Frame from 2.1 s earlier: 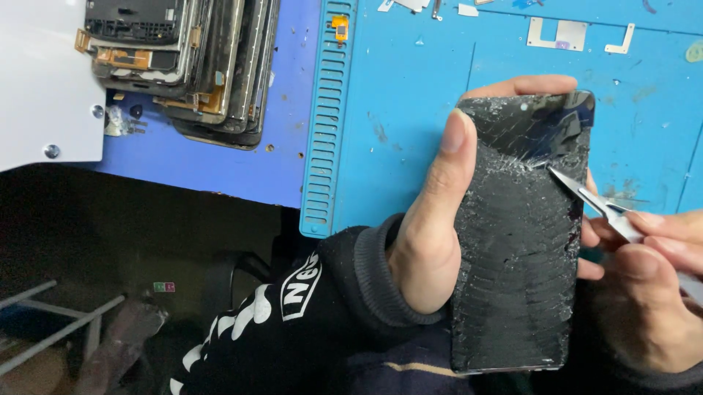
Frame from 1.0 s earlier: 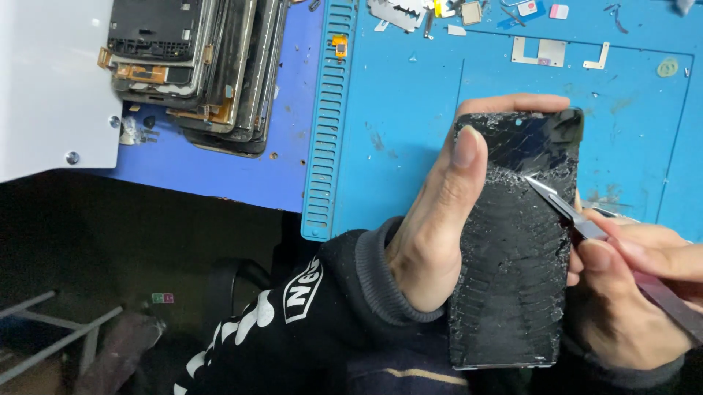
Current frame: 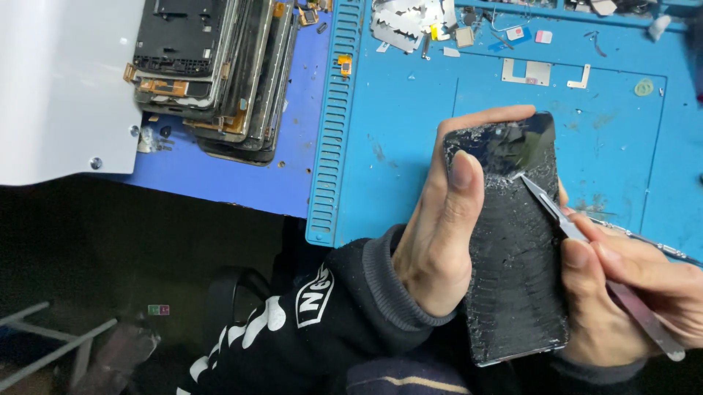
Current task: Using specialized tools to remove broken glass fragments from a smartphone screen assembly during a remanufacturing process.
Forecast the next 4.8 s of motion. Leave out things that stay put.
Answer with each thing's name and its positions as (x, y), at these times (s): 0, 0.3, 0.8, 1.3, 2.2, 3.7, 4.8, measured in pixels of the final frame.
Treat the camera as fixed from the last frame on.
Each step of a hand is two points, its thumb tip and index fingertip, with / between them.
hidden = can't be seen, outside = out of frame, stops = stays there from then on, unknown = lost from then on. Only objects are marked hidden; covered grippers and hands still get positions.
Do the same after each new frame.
cracked black smartphone screen: (512, 239) (515, 244) (522, 246) (516, 237) (506, 258) (514, 258) (490, 246)
metal scalpel: (595, 259) (597, 257) (606, 261) (640, 262) (600, 282) (600, 301) (619, 283)
left hand: (461, 155)/(515, 136) (464, 158)/(515, 136) (470, 146)/(533, 133) (477, 131)/(534, 104) (425, 122)/(535, 122) (437, 144)/(536, 143) (379, 136)/(500, 90)
right hand: (581, 246)/(586, 247) (581, 250)/(584, 255) (586, 234)/(616, 254) (620, 234)/(647, 260) (558, 252)/(593, 253) (570, 299)/(592, 271) (563, 241)/(577, 197)

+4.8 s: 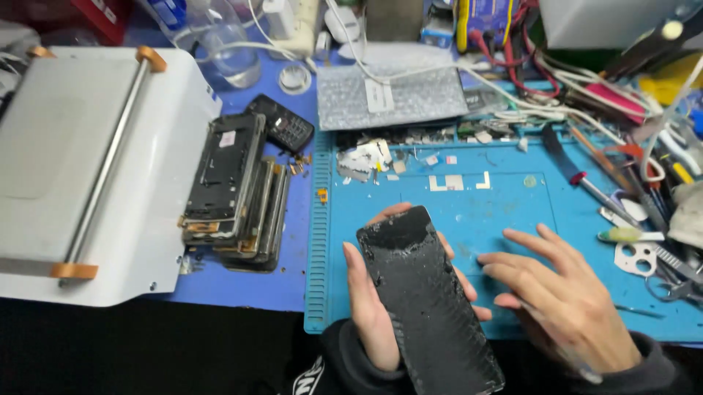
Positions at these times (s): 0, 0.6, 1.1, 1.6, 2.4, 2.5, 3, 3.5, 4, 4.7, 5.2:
cracked black smartphone screen: (427, 305) (427, 305) (428, 307) (437, 316) (429, 306) stops
metal scalpel: (544, 324) (563, 341) (594, 350) (587, 295) (530, 311) (532, 312) (517, 309) (516, 310) (521, 314) stops
left hand: (340, 246)/(405, 208) (341, 246)/(405, 207) (345, 248)/(409, 210) (359, 244)/(422, 216) (365, 251)/(424, 236) (362, 246)/(423, 230) (363, 249)/(425, 239) (371, 244)/(424, 235) (375, 247)/(422, 238) (377, 252)/(423, 238) (380, 245)/(427, 236)
right hand: (500, 300)/(488, 264) (506, 321)/(491, 263) (553, 329)/(534, 247) (534, 271)/(547, 249) (520, 301)/(540, 309) (525, 302)/(542, 309) (511, 307)/(526, 302) (515, 306)/(532, 315) (517, 306)/(524, 318) (521, 324)/(524, 310) (503, 304)/(511, 314)

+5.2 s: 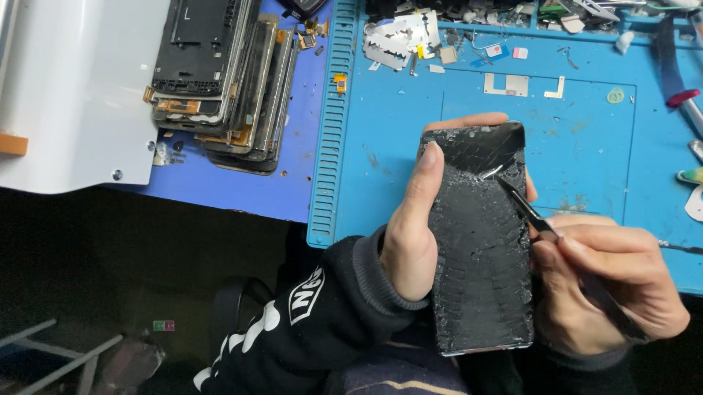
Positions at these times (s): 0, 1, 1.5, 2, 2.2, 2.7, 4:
cracked black smartphone screen: (480, 238) (491, 246) (481, 239) (487, 242) (485, 243) (491, 247) (500, 254)
metal scalpel: (567, 253) (630, 239) (618, 253) (578, 267) (568, 265) (563, 270) (658, 227)
left hand: (427, 146)/(493, 144) (492, 160)/(546, 146) (442, 138)/(509, 146) (448, 143)/(514, 148) (448, 144)/(510, 150) (445, 154)/(506, 151) (507, 176)/(550, 149)
right hand: (540, 237)/(552, 250) (625, 227)/(646, 243) (609, 242)/(636, 258) (569, 265)/(602, 258) (552, 262)/(570, 262) (541, 288)/(572, 268) (687, 230)/(700, 229)

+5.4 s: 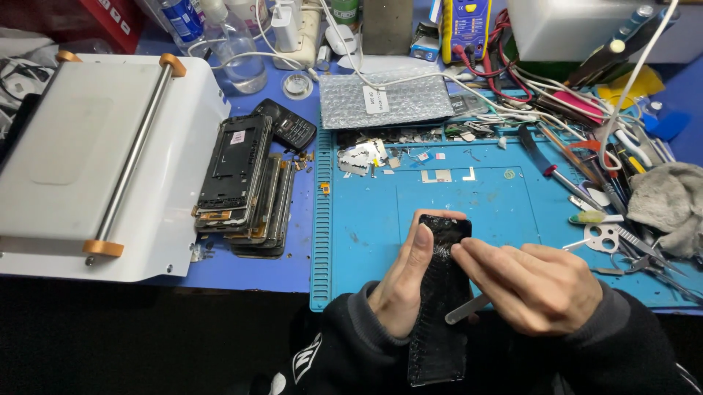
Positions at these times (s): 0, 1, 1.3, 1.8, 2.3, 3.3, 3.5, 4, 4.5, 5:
cracked black smartphone screen: (443, 298) (415, 283) (400, 265) (401, 271) (402, 270) (409, 271) (409, 272) (414, 274) (421, 282) (431, 283)
metal scalpel: (494, 294) (535, 264) (511, 257) (500, 260) (501, 255) (502, 252) (499, 253) (553, 224) (576, 253) (521, 261)
left hand: (416, 220)/(462, 225) (351, 225)/(405, 201) (323, 224)/(379, 190) (333, 228)/(383, 204) (332, 224)/(387, 205) (343, 227)/(394, 205) (343, 228)/(393, 206) (348, 220)/(405, 205) (358, 223)/(417, 215) (373, 216)/(437, 222)
right hand: (492, 279)/(460, 244) (496, 230)/(500, 218) (475, 234)/(477, 223) (469, 246)/(463, 232) (479, 240)/(462, 223) (477, 240)/(468, 226) (473, 242)/(464, 226) (507, 240)/(488, 227) (625, 298)/(595, 252) (532, 269)/(521, 258)

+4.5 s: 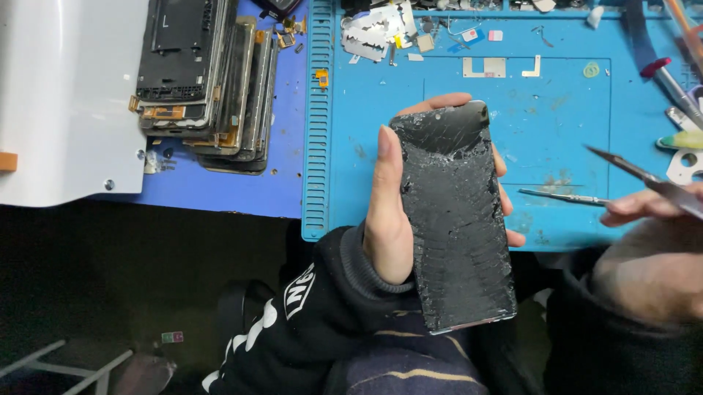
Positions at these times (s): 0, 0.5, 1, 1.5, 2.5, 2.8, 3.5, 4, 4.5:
cracked black smartphone screen: (455, 217) (466, 217) (466, 212) (468, 226) (482, 226) (465, 214) (452, 223) stops
metal scalpel: (670, 191) (592, 196) (584, 191) (591, 194) (587, 205) (605, 203) (571, 203) (565, 203) (581, 210)
left hand: (375, 126)/(462, 119) (396, 116)/(488, 131) (400, 113)/(488, 129) (411, 108)/(500, 122) (425, 127)/(491, 104) (388, 122)/(472, 111) (384, 127)/(481, 119) (381, 142)/(469, 121) (373, 148)/(456, 133)
right hand: outside/(695, 190) (613, 211)/(588, 191) (587, 193)/(594, 198) (575, 186)/(582, 198) (573, 183)/(588, 191) (606, 192)/(604, 206) (570, 194)/(577, 215) (559, 190)/(574, 204) (584, 199)/(601, 215)

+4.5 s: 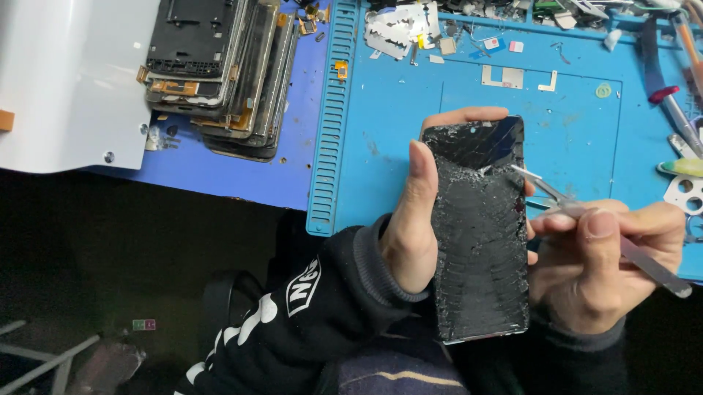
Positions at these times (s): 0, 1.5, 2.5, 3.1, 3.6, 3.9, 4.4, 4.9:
metal scalpel: (599, 228) (601, 228) (604, 213) (635, 205) outside (691, 219) (608, 232) (593, 235)
left hand: (404, 142)/(488, 135) (404, 137)/(488, 131) (368, 132)/(471, 93) (371, 125)/(468, 89) (377, 122)/(477, 92) (398, 119)/(492, 104) (395, 126)/(489, 127) (409, 126)/(501, 133)
right hand: (605, 217)/(619, 235) (602, 217)/(610, 242) (562, 180)/(591, 165) (589, 175)/(572, 148) outside/(672, 162) (675, 189)/(632, 173) (593, 224)/(591, 223) (579, 222)/(582, 221)

